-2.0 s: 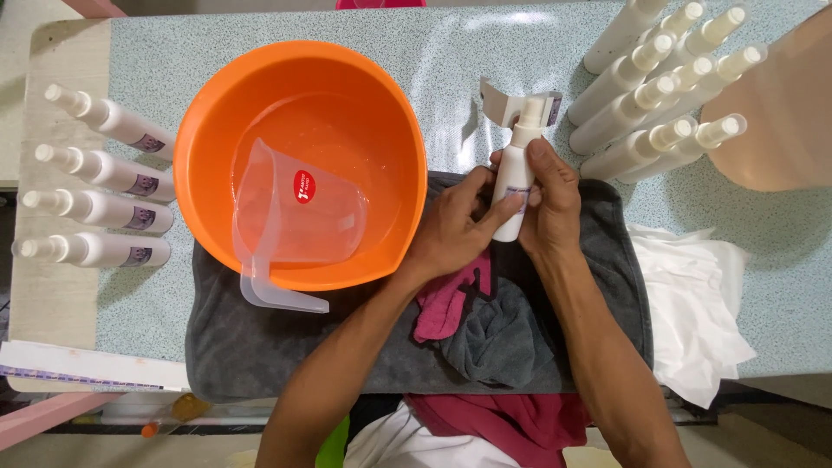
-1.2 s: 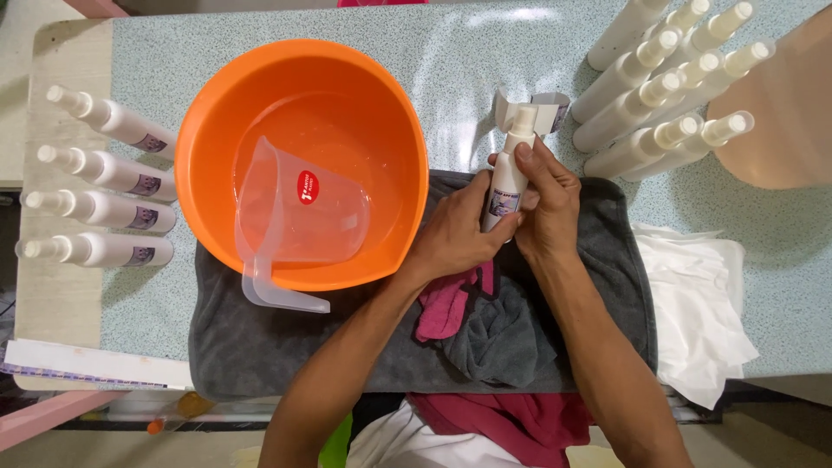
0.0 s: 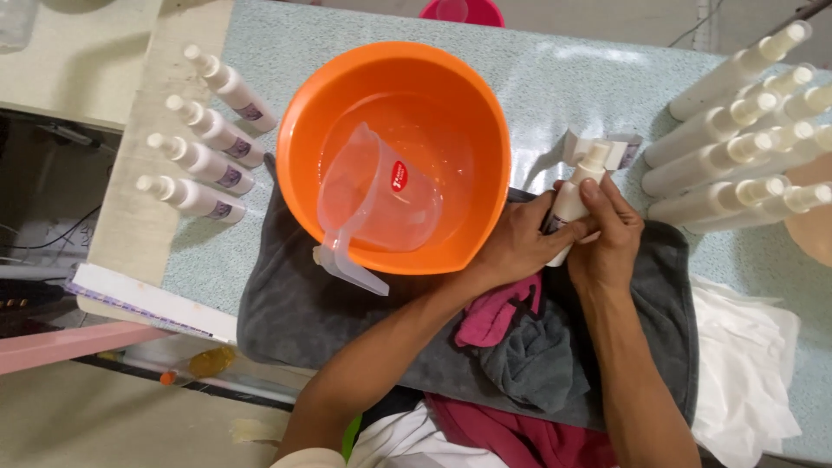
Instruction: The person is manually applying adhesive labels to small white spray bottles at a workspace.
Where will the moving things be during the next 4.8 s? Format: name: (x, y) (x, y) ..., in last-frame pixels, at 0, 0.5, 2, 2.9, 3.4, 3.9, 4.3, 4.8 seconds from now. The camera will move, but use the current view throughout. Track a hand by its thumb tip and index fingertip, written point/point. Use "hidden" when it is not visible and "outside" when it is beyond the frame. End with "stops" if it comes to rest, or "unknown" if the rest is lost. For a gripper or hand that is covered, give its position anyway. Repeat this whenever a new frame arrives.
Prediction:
strip of purple labels: (598, 147) (592, 146) (573, 146) (566, 150) (583, 146) (574, 152) (570, 147) (568, 147)
left hand: (585, 225)/(559, 221) (589, 226)/(560, 226) (590, 231)/(557, 215) (586, 234)/(554, 194) (582, 240)/(561, 199) (576, 227)/(552, 213) (576, 236)/(554, 204) (579, 253)/(559, 202)
right hand: (585, 183)/(589, 163) (597, 180)/(587, 162) (603, 183)/(587, 163) (598, 186)/(581, 164) (593, 186)/(582, 165) (595, 175)/(573, 174) (585, 181)/(575, 167) (598, 187)/(579, 176)

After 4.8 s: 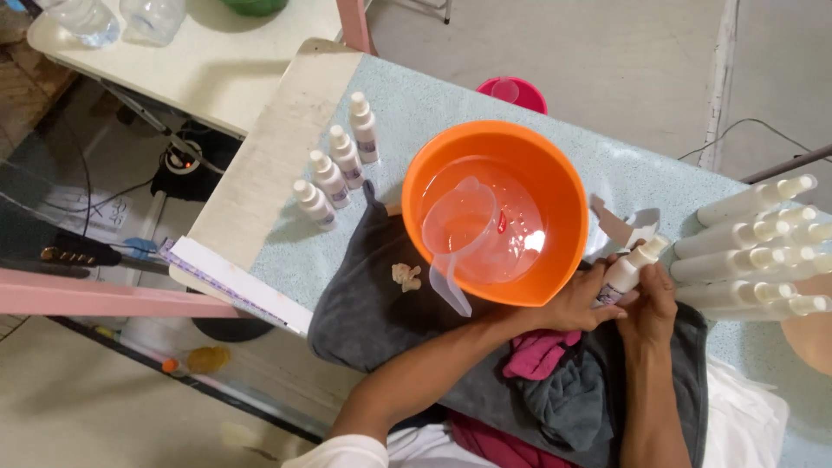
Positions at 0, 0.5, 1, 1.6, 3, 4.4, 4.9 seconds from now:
white spray bottle: (624, 274) (623, 268) (623, 271) (618, 270) (629, 270) (644, 289) (636, 278)
grey and pink cloth: (556, 387) (556, 387) (556, 387) (556, 387) (556, 387) (618, 372) (619, 368)
left hand: (625, 315)/(608, 271) (638, 296)/(602, 273) (632, 292)/(609, 258) (618, 306)/(607, 273) (642, 268)/(615, 292) (622, 329)/(619, 323) (635, 297)/(616, 274)
right hand: (648, 264)/(632, 253) (641, 265)/(635, 249) (640, 264)/(634, 248) (633, 257)/(631, 244) (643, 261)/(626, 243) (690, 267)/(647, 245) (669, 268)/(628, 248)

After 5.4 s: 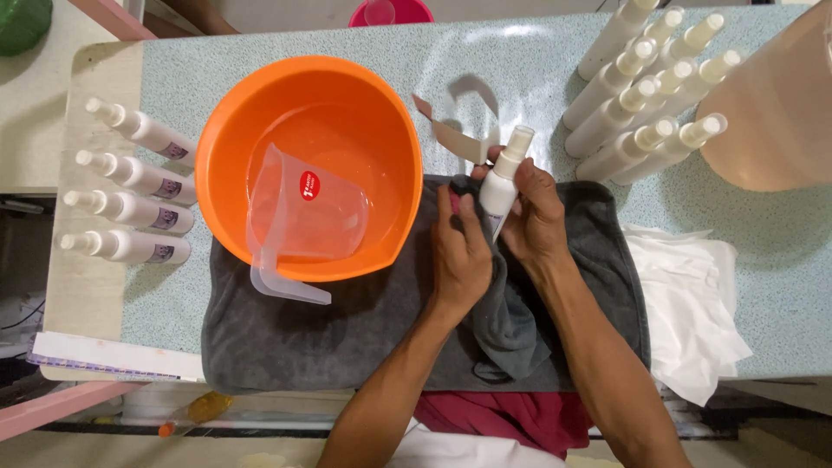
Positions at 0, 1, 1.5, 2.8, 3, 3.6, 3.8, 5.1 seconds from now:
white spray bottle: (499, 190) (516, 199) (508, 198) (492, 288) (430, 328) (271, 378) (145, 347) (149, 284)
strip of purple labels: (465, 135) (488, 126) (494, 122) (478, 141) (452, 142) (450, 173) (449, 173) (450, 190)
left hand: (467, 201)/(460, 178) (518, 235)/(486, 197) (503, 224)/(497, 202) (513, 306)/(506, 259) (461, 345)/(448, 292) (342, 361)/(307, 330) (220, 325)/(153, 325) (210, 283)/(153, 284)
right hand: (529, 164)/(489, 154) (565, 163)/(518, 149) (540, 168)/(517, 143) (478, 176)/(483, 163) (468, 184)/(469, 171) (465, 184)/(457, 178) (463, 185)/(454, 178) (456, 188)/(448, 180)

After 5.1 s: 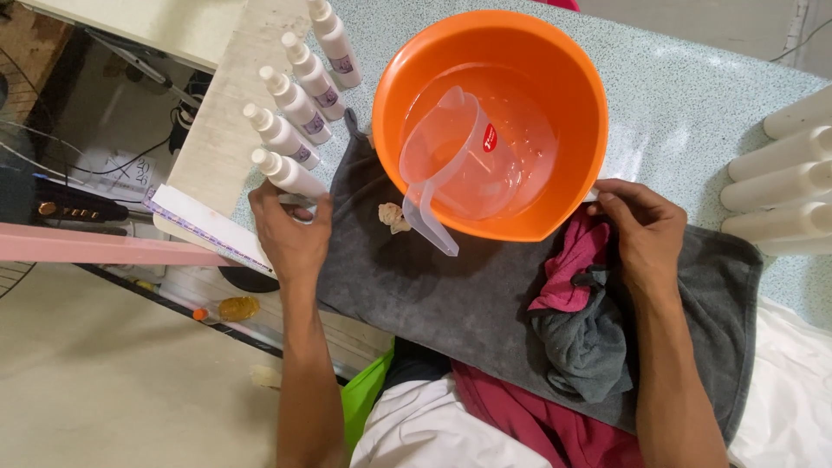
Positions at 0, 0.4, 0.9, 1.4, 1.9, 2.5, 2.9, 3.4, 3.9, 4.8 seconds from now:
strip of purple labels: (594, 192) (593, 194) (593, 191) (593, 192) (593, 194) (617, 148) (628, 176) (644, 162) (652, 155) (698, 150)
left hand: (328, 196)/(284, 178) (331, 180)/(274, 186) (323, 180)/(279, 177) (322, 187)/(287, 178) (323, 206)/(270, 185) (597, 318)/(605, 290) (664, 270)/(646, 216) (663, 187)/(654, 191) (682, 174)/(663, 166) (689, 194)/(679, 177)
right hand: (602, 192)/(598, 182) (601, 191)/(596, 184) (598, 194)/(595, 181) (598, 193)/(595, 181) (600, 192)/(597, 180) (620, 187)/(647, 153) (669, 205)/(670, 181) (687, 202)/(693, 183) (737, 226)/(732, 217) (751, 278)/(784, 260)

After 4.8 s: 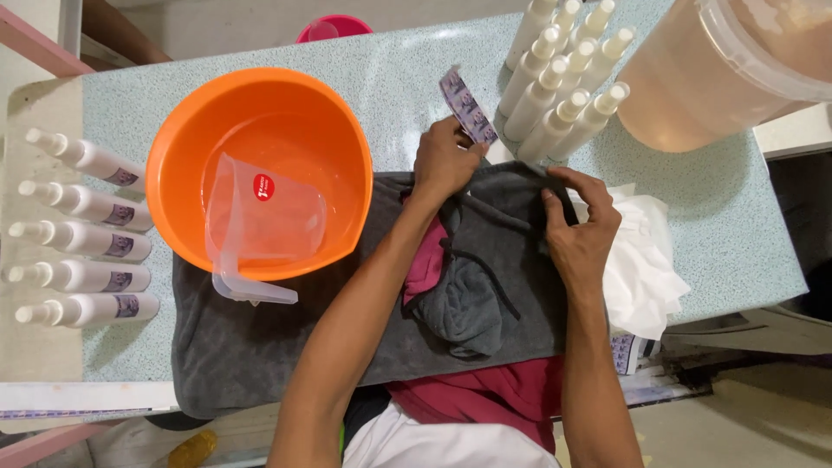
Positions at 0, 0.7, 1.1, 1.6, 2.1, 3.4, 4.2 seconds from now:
white spray bottle: (585, 126) (585, 126) (585, 126) (585, 126) (590, 129) (448, 219) (449, 227)
strip of purple labels: (468, 110) (472, 131) stops
left hand: (481, 146)/(470, 136) (476, 168)/(457, 156) (487, 239)/(448, 213) (434, 264)/(422, 275) (425, 273)/(414, 295) (436, 237)/(429, 225) (410, 240)/(425, 209)
right hand: (544, 191)/(551, 168) (534, 182)/(537, 174) (568, 162)/(594, 141) (557, 108)/(586, 94) (597, 110)/(618, 85) (449, 194)/(394, 197) (445, 193)/(398, 214)

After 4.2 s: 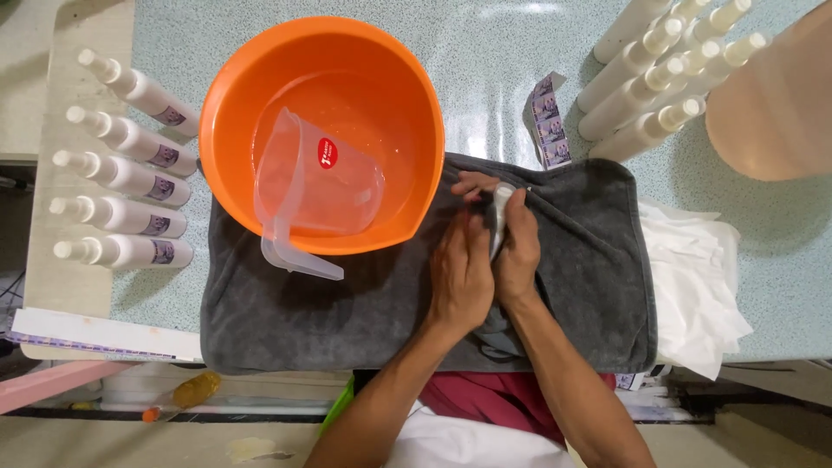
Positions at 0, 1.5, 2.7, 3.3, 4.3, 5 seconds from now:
white spray bottle: (499, 221) (525, 183) (539, 189) (506, 203) (508, 192) (518, 194)
grey and pink cloth: (491, 292) (515, 248) (502, 248) (485, 262) (486, 257) (489, 265)
left hand: (475, 236)/(492, 202) (500, 207)/(497, 215) (485, 219)/(486, 216) (470, 211)/(469, 240) (485, 209)/(496, 225) (478, 197)/(485, 236)
right hand: (524, 190)/(463, 203) (547, 155)/(506, 151) (581, 141)/(515, 164) (539, 159)/(501, 184) (515, 154)/(479, 170) (515, 161)/(505, 167)

